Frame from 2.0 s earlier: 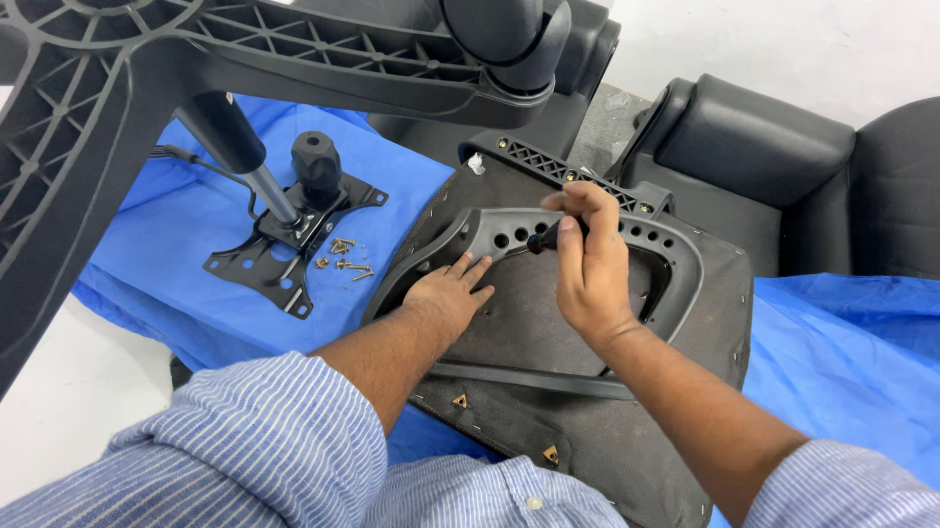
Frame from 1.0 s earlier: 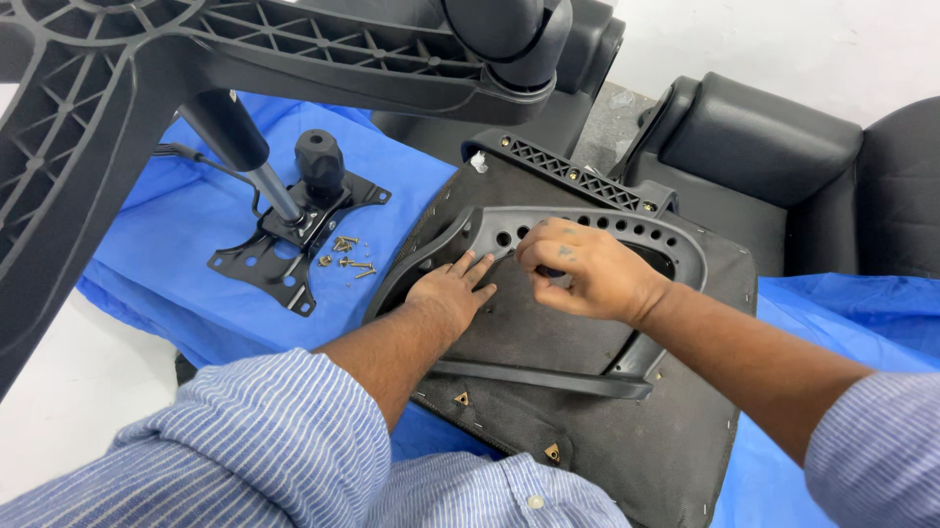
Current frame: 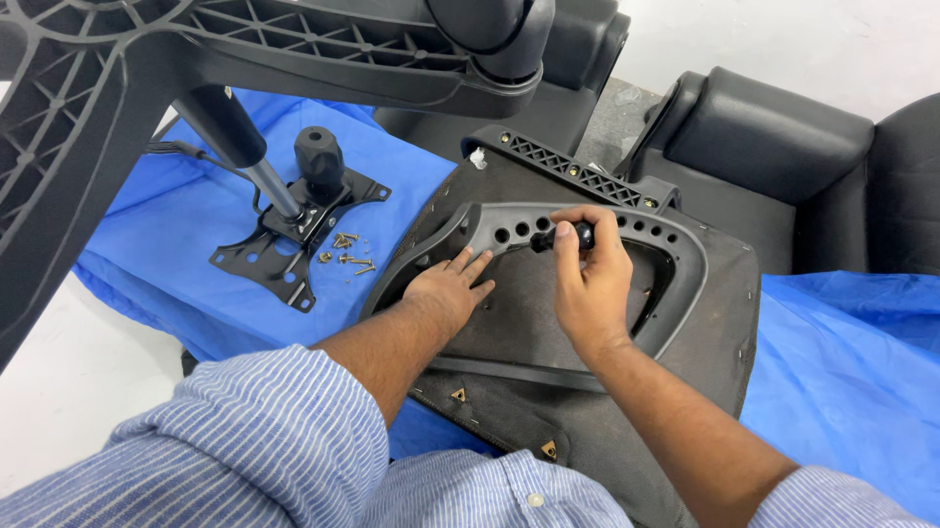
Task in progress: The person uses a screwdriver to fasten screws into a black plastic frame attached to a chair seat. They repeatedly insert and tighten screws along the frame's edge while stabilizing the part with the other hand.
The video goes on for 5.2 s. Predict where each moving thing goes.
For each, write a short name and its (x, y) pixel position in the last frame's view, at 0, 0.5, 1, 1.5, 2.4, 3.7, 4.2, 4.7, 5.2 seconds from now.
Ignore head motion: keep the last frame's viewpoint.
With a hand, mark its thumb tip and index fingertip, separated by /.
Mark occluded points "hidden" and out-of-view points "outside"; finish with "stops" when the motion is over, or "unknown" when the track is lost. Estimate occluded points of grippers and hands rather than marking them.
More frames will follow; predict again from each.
black-handled screwdriver: (548, 241) (538, 247) (544, 302) (544, 237) (530, 319) (560, 240) (524, 278) (569, 241) (547, 225)
right hand: (561, 226)/(561, 221) (530, 253)/(534, 231) (542, 312)/(524, 296) (551, 222)/(564, 214) (529, 331)/(521, 318) (547, 252)/(547, 240) (517, 301)/(511, 278) (548, 229)/(557, 232) (555, 192)/(560, 204)

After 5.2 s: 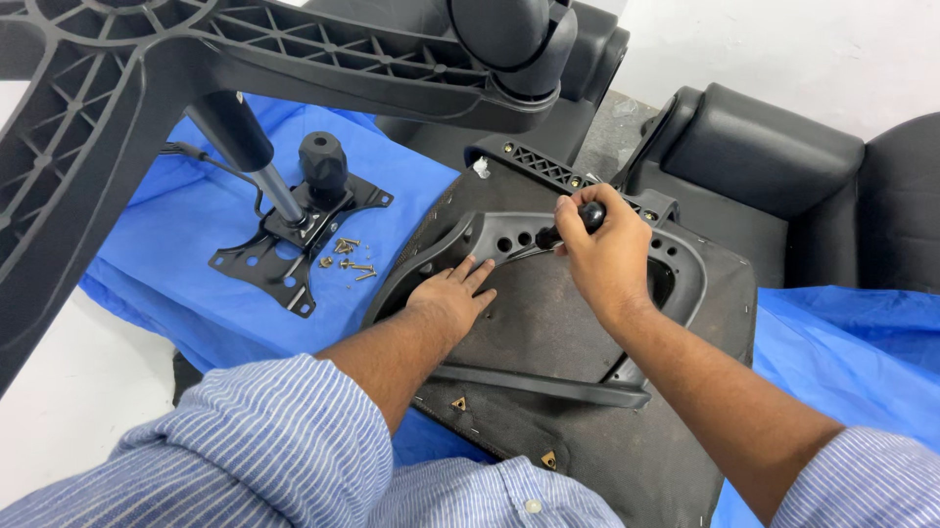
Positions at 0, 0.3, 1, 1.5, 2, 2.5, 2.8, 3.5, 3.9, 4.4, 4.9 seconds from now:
black-handled screwdriver: (552, 235) (570, 235) (574, 250) (562, 239) (567, 235) (562, 247) (562, 249) (561, 251) (575, 238) (554, 237) (556, 233)
right hand: (561, 202)/(565, 214) (592, 198)/(588, 212) (550, 250)/(551, 245) (573, 217)/(581, 221) (548, 238)/(551, 231) (574, 234)/(587, 228) (575, 230)/(592, 234) (573, 229)/(588, 234) (557, 226)/(575, 223) (562, 223)/(572, 209) (572, 207)/(571, 203)

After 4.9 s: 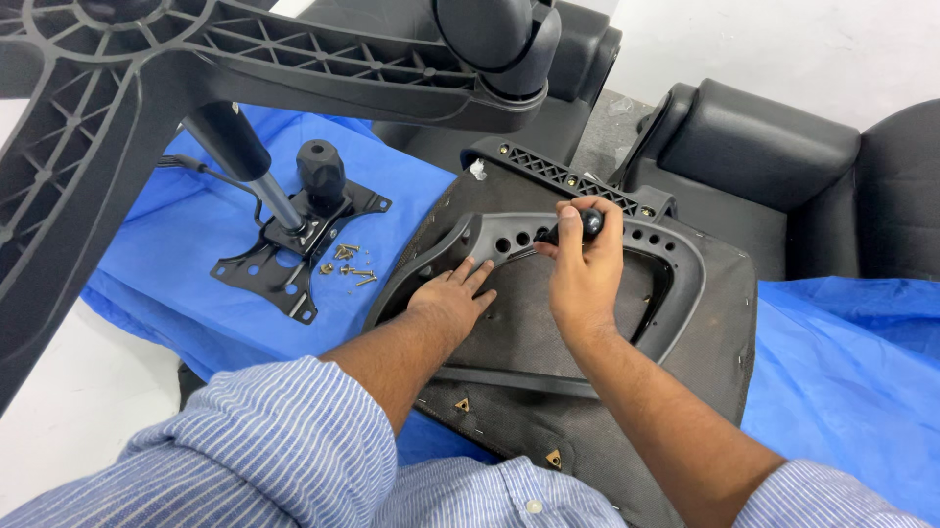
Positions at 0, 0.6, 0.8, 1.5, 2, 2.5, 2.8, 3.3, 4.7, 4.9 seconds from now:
black-handled screwdriver: (555, 233) (553, 236) (555, 233) (548, 239) (552, 240) (550, 240) (543, 239) (543, 235) (545, 236) (574, 237)
right hand: (571, 207)/(570, 203) (565, 232)/(559, 223) (569, 228)/(562, 222) (553, 222)/(569, 210) (563, 223)/(570, 214) (563, 225)/(573, 210) (547, 232)/(555, 214) (546, 241)/(549, 213) (544, 244)/(551, 206) (578, 237)/(609, 219)

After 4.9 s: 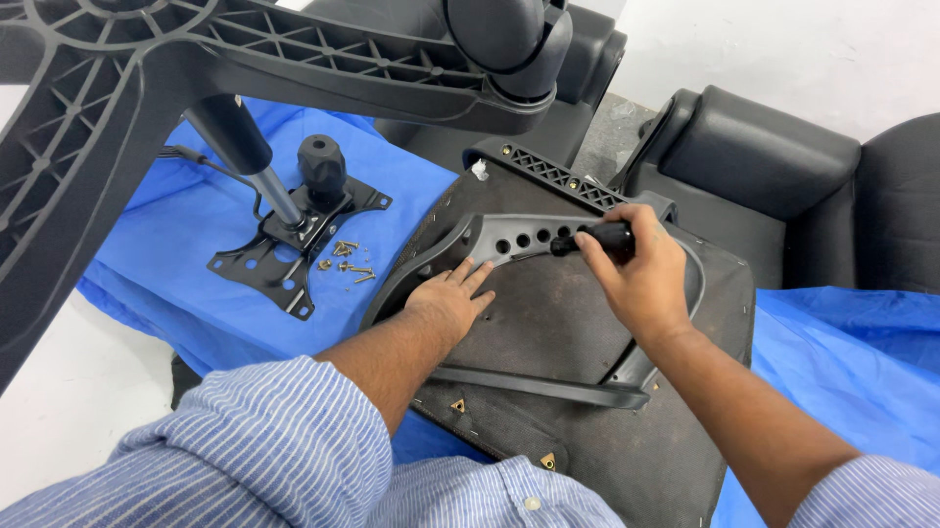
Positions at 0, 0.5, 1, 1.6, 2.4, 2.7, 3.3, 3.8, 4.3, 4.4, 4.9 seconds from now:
black-handled screwdriver: (576, 241) (583, 302) (543, 214) (546, 199) (542, 249) (576, 246) (578, 237) (579, 245) (575, 247) (572, 246) (561, 237)
right hand: (580, 241)/(611, 223) (614, 343)/(611, 316) (529, 267)/(532, 221) (531, 248)/(531, 208) (560, 283)/(582, 252) (598, 254)/(624, 237) (590, 227)/(611, 208) (597, 243)/(615, 223) (589, 243)/(604, 224) (584, 243)/(601, 226) (565, 231)/(591, 222)

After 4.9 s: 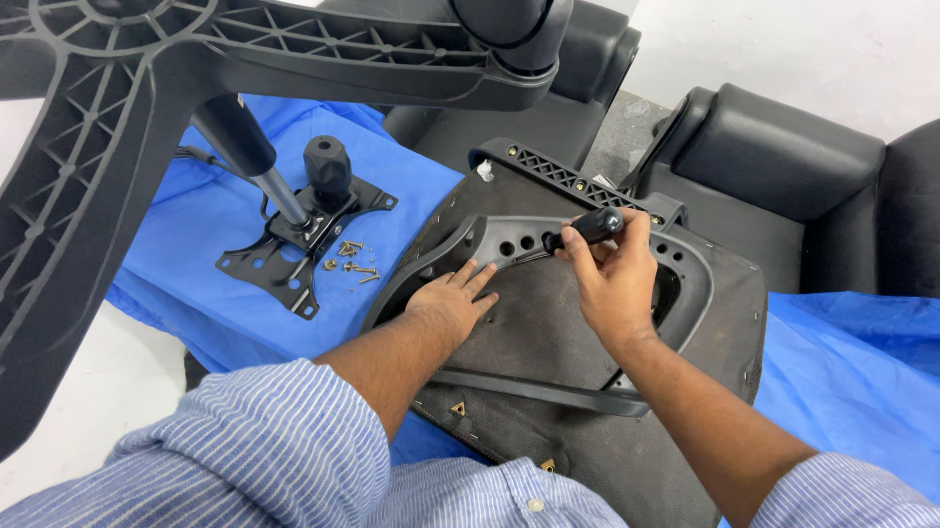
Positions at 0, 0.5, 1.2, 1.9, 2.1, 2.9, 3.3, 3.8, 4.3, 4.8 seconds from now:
black-handled screwdriver: (566, 236) (556, 233) (554, 218) (560, 213) (555, 210) (557, 223) (559, 225) (554, 230) stops
left hand: (432, 338)/(496, 294) (431, 339)/(495, 294) (427, 334)/(493, 295) (427, 336)/(490, 296) (427, 331)/(491, 296) (429, 350)/(485, 278) (424, 319)/(476, 286) stops
right hand: (569, 230)/(596, 221) (546, 239)/(583, 192) (536, 226)/(551, 209) (542, 208)/(553, 209) (533, 212)/(554, 207) (539, 227)/(550, 219) (539, 227)/(556, 228) (537, 241)/(548, 227) (542, 248)/(557, 235) (535, 223)/(560, 230)

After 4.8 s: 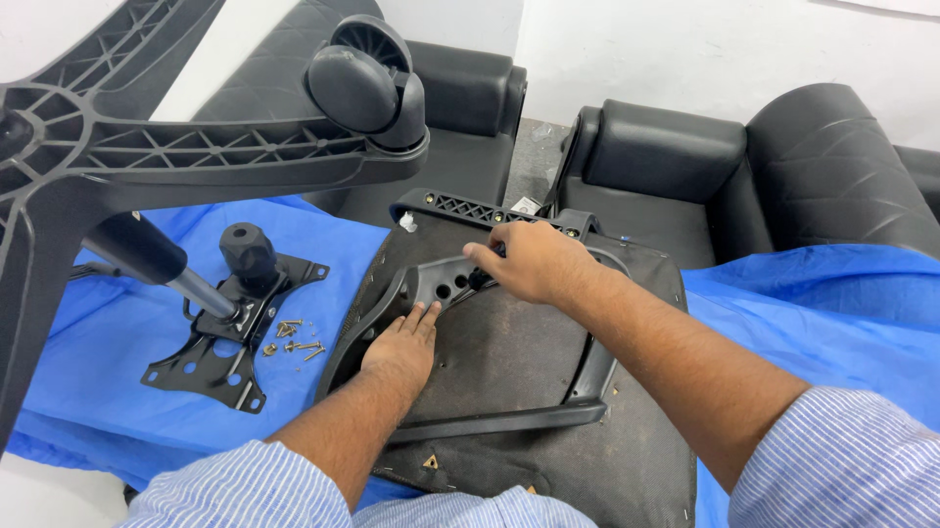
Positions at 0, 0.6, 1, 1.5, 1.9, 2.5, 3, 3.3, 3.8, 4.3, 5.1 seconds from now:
left hand: (387, 372)/(431, 325) (386, 370)/(431, 325) (386, 371)/(432, 324) (382, 380)/(429, 326) (385, 387)/(430, 325) (385, 392)/(431, 324) (388, 393)/(433, 322) (388, 392)/(433, 323) (392, 405)/(431, 324) (391, 390)/(432, 324) (384, 393)/(431, 324)
right hand: (472, 255)/(498, 256) (485, 277)/(496, 258) (483, 285)/(486, 257) (485, 263)/(502, 245) (482, 264)/(492, 248) (485, 273)/(490, 254) (480, 272)/(484, 251) (476, 257)/(490, 236) (478, 252)/(492, 242) (481, 254)/(499, 244) (477, 259)/(495, 249)

